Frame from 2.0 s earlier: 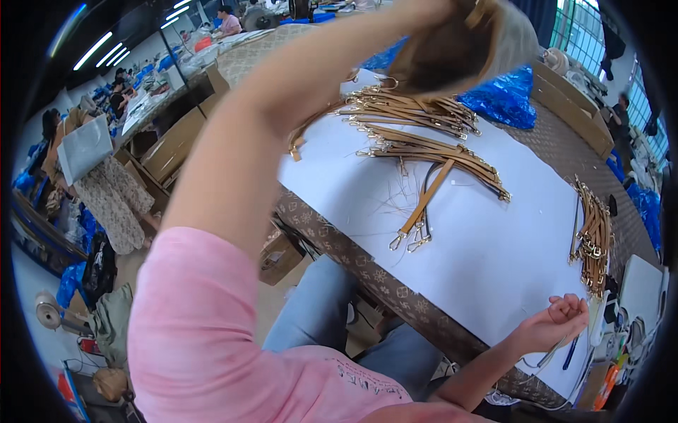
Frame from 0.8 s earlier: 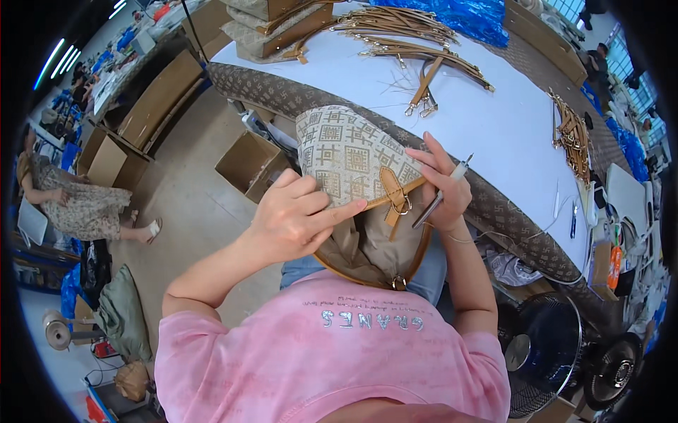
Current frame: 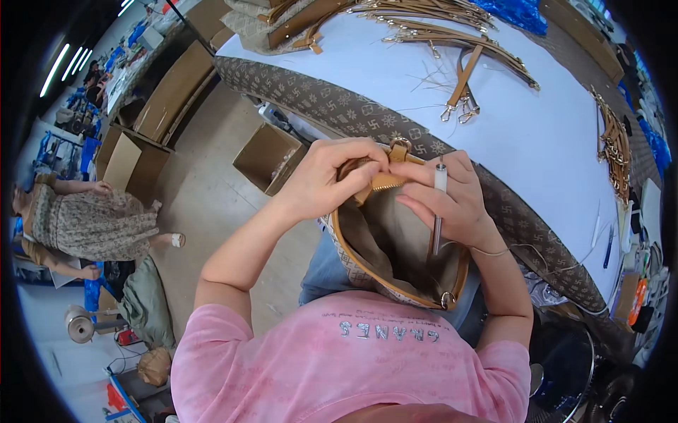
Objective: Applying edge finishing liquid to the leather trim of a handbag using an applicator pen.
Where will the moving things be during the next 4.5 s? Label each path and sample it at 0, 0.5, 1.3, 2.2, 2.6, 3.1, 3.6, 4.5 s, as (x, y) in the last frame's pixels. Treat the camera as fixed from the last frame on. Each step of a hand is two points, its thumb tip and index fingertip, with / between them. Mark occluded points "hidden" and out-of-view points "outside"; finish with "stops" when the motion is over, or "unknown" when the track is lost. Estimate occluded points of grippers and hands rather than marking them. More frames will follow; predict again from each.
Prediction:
beige patterned handbag with tan trim: (394, 231) (395, 219) (406, 224) (408, 224) (406, 225) (406, 224) (405, 224) (386, 206)
white and silver corded applicator pen: (439, 205) (443, 183) (436, 174) (483, 173) (473, 177) (470, 178) (469, 178) (494, 223)
left hand: (368, 165)/(377, 166) (389, 163)/(378, 137) (398, 164)/(397, 135) (386, 169)/(403, 161) (385, 173)/(401, 166) (385, 173)/(402, 167) (387, 173)/(403, 167) (337, 121)/(338, 110)
right hand: (411, 196)/(419, 191) (415, 165)/(422, 155) (422, 156)/(421, 146) (455, 144)/(430, 139) (428, 160)/(438, 162) (422, 160)/(433, 161) (421, 160)/(432, 162) (510, 212)/(472, 197)

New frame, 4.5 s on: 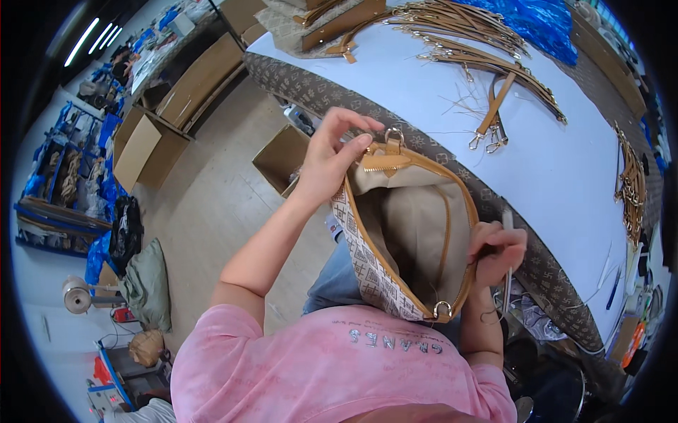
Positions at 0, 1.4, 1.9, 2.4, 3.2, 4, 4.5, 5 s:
beige patterned handbag with tan trim: (405, 231) (401, 235) (397, 235) (392, 238) (392, 241) (384, 212) (382, 212) (386, 202)
white and silver corded applicator pen: (509, 259) (466, 189) (460, 182) (455, 184) (449, 178) (481, 191) (461, 207) (450, 261)
left hand: (366, 137)/(368, 126) (383, 182)/(383, 165) (375, 178)/(378, 174) (366, 201)/(378, 200) (366, 200)/(380, 198) (365, 249)/(352, 223) (367, 218)/(359, 184) (378, 250)/(384, 244)
right hand: (525, 251)/(490, 230) (434, 167)/(445, 166) (428, 160)/(443, 160) (426, 158)/(440, 159) (422, 155)/(436, 158) (434, 155)/(454, 154) (412, 203)/(438, 182) (404, 258)/(421, 248)

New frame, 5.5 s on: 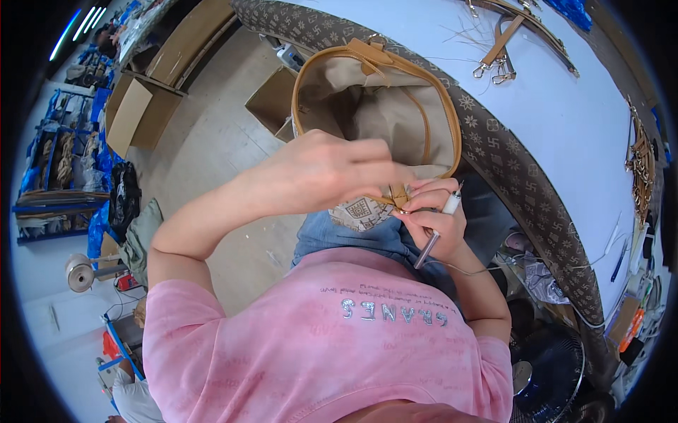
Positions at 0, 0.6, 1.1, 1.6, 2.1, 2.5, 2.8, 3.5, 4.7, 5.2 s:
beige patterned handbag with tan trim: (375, 132) (375, 133) (378, 133) (379, 135) (378, 133) (379, 133) (380, 132) (445, 187) (434, 209) (433, 210)
white and silver corded applicator pen: (438, 229) (439, 232) (481, 204) (470, 215) (465, 215) (465, 216) (466, 215) (658, 191) (495, 194) (486, 201)
left hand: (373, 190)/(403, 178) (374, 192)/(390, 188) (388, 199)/(394, 187) (390, 200)/(399, 190) (388, 199)/(399, 190) (387, 199)/(395, 191) (388, 198)/(397, 187) (466, 174)/(472, 121) (416, 156)/(419, 153) (427, 158)/(429, 157)
right hand: (393, 211)/(407, 217) (396, 216)/(415, 213) (433, 196)/(426, 187) (416, 207)/(427, 204) (414, 208)/(424, 205) (414, 211)/(424, 207) (418, 208)/(427, 205) (659, 211)/(659, 199) (448, 176)/(458, 177) (438, 180)/(448, 179)

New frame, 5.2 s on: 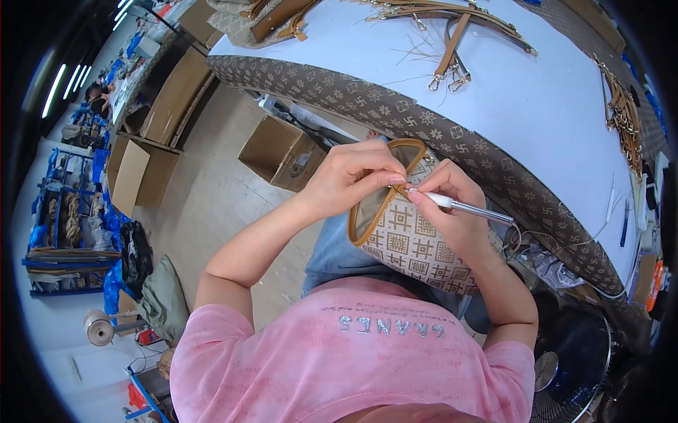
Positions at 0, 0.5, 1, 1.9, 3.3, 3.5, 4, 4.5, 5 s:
beige patterned handbag with tan trim: (413, 226) (413, 224) (412, 226) (415, 225) (302, 196) (343, 222) (419, 230) (404, 213) (401, 218)
white and silver corded applicator pen: (462, 206) (468, 204) (465, 203) (461, 206) (634, 298) (639, 307) (529, 231) (475, 195) (458, 210)
left hand: (397, 180)/(400, 179) (388, 176)/(388, 175) (382, 193)/(376, 186) (394, 183)/(391, 183) (217, 102)/(277, 104) (280, 116)/(325, 133) (445, 158)/(456, 173) (378, 202)/(392, 173) (368, 194)/(380, 186)
right hand: (412, 198)/(421, 195) (416, 195)/(424, 194) (415, 195)/(425, 195) (411, 199)/(420, 196) (645, 267)/(651, 256) (650, 284)/(653, 274) (498, 211)/(500, 216) (437, 189)/(445, 190) (408, 200)/(415, 198)

